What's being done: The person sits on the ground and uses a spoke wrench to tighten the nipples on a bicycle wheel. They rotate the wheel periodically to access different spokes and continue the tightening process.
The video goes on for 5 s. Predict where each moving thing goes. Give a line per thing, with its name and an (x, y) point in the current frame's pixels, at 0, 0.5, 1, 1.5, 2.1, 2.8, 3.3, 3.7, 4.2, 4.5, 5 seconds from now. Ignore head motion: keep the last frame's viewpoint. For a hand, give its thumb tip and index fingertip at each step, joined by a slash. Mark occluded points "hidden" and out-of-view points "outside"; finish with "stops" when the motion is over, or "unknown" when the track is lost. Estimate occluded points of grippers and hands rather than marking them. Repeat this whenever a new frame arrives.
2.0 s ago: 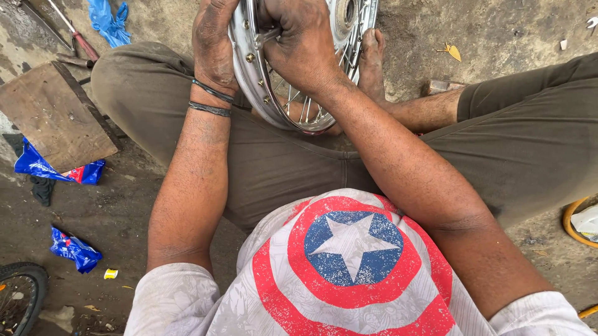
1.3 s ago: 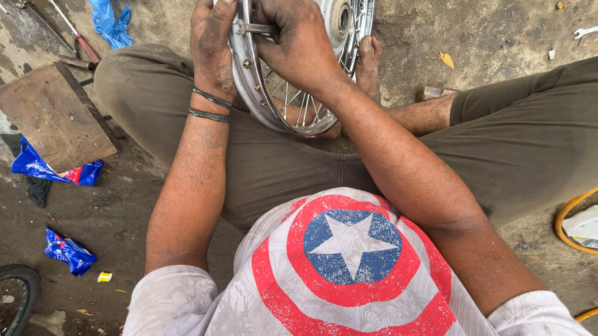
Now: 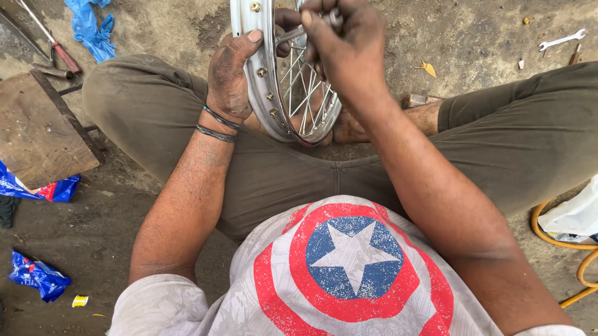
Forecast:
silver spoked wheel: (288, 51) (289, 47) (292, 49) (295, 48) (290, 47) (290, 43) (289, 43) (292, 48) (292, 47) (296, 50) (348, 47)
small metal spoke wrench: (306, 28) (302, 21) (306, 23) (310, 24) (301, 40) (290, 57) (293, 59) (317, 4) (301, 32) (293, 47) (409, 7)
left hand: (250, 36)/(281, 32) (256, 27)/(288, 24) (256, 32)/(290, 23) (250, 29)/(283, 27) (249, 29)/(282, 29) (242, 32)/(279, 23) (244, 35)/(281, 16) (261, 29)/(293, 29) (260, 30)/(292, 23) (258, 31)/(269, 18) (349, 8)/(370, 25)
right hand: (305, 14)/(309, 20) (307, 0)/(307, 6) outside/(295, 4) (293, 32)/(295, 31) outside/(283, 5) (287, 60)/(295, 59) (287, 60)/(293, 55) (299, 6)/(305, 11) outside (303, 56)/(304, 50) (413, 11)/outside

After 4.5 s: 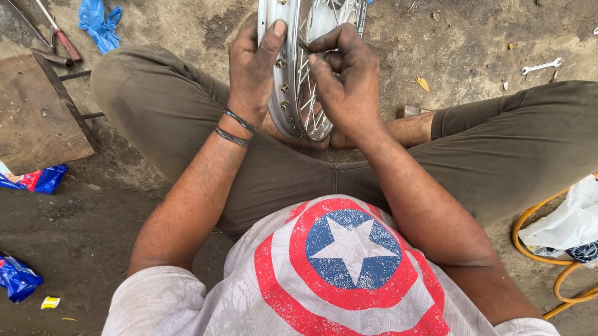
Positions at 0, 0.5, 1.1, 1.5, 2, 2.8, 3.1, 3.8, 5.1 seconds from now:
silver spoked wheel: (310, 51) (363, 54) (404, 49) (406, 48) (407, 46) (409, 46) stops
small metal spoke wrench: (308, 49) (424, 23) hidden hidden hidden hidden hidden hidden hidden
left hand: (278, 29)/(286, 18) (370, 18)/(383, 35) (486, 19)/(489, 33) (486, 19)/(498, 11) (503, 20)/(510, 27) (498, 13)/(511, 22) (501, 14)/(513, 22) (507, 38)/(513, 18) (512, 49)/(523, 13)
right hand: (317, 58)/(319, 52) (428, 27)/outside outside outside outside outside outside outside outside

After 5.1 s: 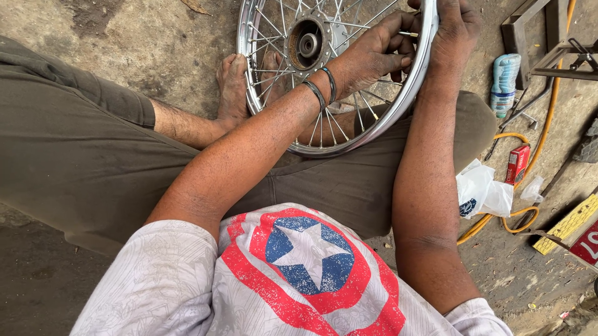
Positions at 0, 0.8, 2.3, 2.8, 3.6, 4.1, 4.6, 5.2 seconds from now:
silver spoked wheel: (331, 45) (329, 44) (324, 47) (335, 48) (345, 52) (335, 55) stops
left hand: (415, 60)/(423, 28) (412, 48)/(417, 28) (388, 86)/(391, 78) (387, 76)/(385, 77) (393, 90)/(392, 84) (380, 91)/(386, 83) (381, 88)/(381, 85) (383, 87)/(384, 84)
right hand: outside outside/(430, 6) (438, 3)/(422, 4) unknown

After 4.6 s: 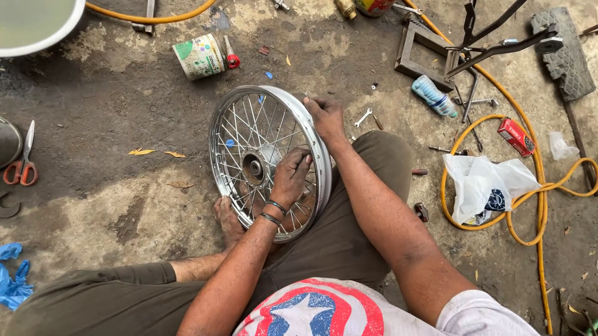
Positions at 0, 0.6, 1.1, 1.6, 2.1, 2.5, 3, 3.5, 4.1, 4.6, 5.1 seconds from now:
silver spoked wheel: (269, 164) (268, 163) (268, 164) (266, 167) (222, 181) (219, 179) (192, 200) (185, 202) (181, 200) (182, 207) (189, 203)
small metal spoke wrench: hidden hidden hidden hidden (304, 84) (242, 172) (190, 199) (184, 201) (175, 201) (181, 182) (176, 196)
left hand: (311, 159)/(311, 157) (310, 158)/(312, 155) (310, 160)/(310, 158) (301, 157)/(304, 164) (217, 182)/(224, 179) (217, 186)/(220, 178) (162, 206)/(170, 201) (154, 210)/(164, 204) (147, 205)/(156, 199) (111, 219)/(134, 199) (127, 209)/(149, 204)
right hand: (307, 100)/(305, 106) (302, 99)/(300, 104) (300, 100)/(299, 107) (297, 103)/(296, 108) (305, 100)/(302, 83) (235, 184)/(222, 176) (181, 209)/(182, 206) (171, 213)/(173, 209) (165, 213)/(149, 199) (168, 207)/(161, 197) (169, 201)/(175, 201)

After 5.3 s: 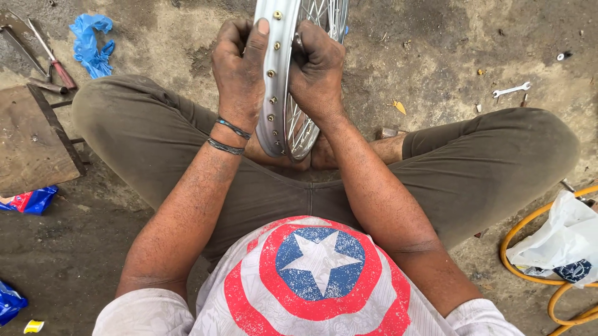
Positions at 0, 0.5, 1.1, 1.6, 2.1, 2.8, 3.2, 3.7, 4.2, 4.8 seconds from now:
silver spoked wheel: (299, 63) (313, 18) (312, 67) (366, 78) (380, 77) (379, 74) (381, 75) (381, 80) stops
small metal spoke wrench: (298, 45) (359, 21) (367, 42) (521, 21) (526, 28) stops
left hand: (260, 28)/(261, 39) (318, 39)/(302, 31) (332, 46)/(318, 30) (447, 59)/(449, 64) (456, 61)/(458, 77) (458, 85)/(466, 72) (461, 89)/(474, 69) (459, 93)/(471, 71) (457, 90)/(471, 69) (460, 85)/(468, 77)
right hand: (279, 41)/(283, 47) (308, 24)/outside (324, 37)/(331, 17) (490, 8)/(486, 13) (502, 21)/(500, 28) (500, 20)/(499, 30) (504, 20)/(503, 33) stops

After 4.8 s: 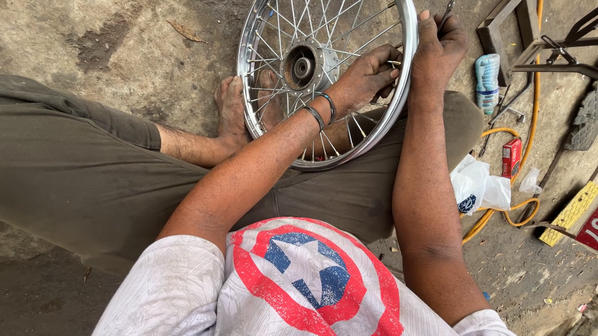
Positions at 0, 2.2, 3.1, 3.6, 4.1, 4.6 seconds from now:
silver spoked wheel: (322, 68) (314, 71) (318, 71) (322, 71) (321, 69) (326, 56)
small metal spoke wrench: (445, 18) hidden hidden hidden hidden (414, 5)
left hand: (398, 72)/(403, 64) (375, 105)/(373, 104) (376, 105)/(377, 100) (379, 106)/(380, 100) (379, 105)/(381, 102) (363, 89)/(356, 89)
right hand: (427, 14)/(426, 27) (409, 26)/(411, 33) (413, 28)/(413, 32) unknown

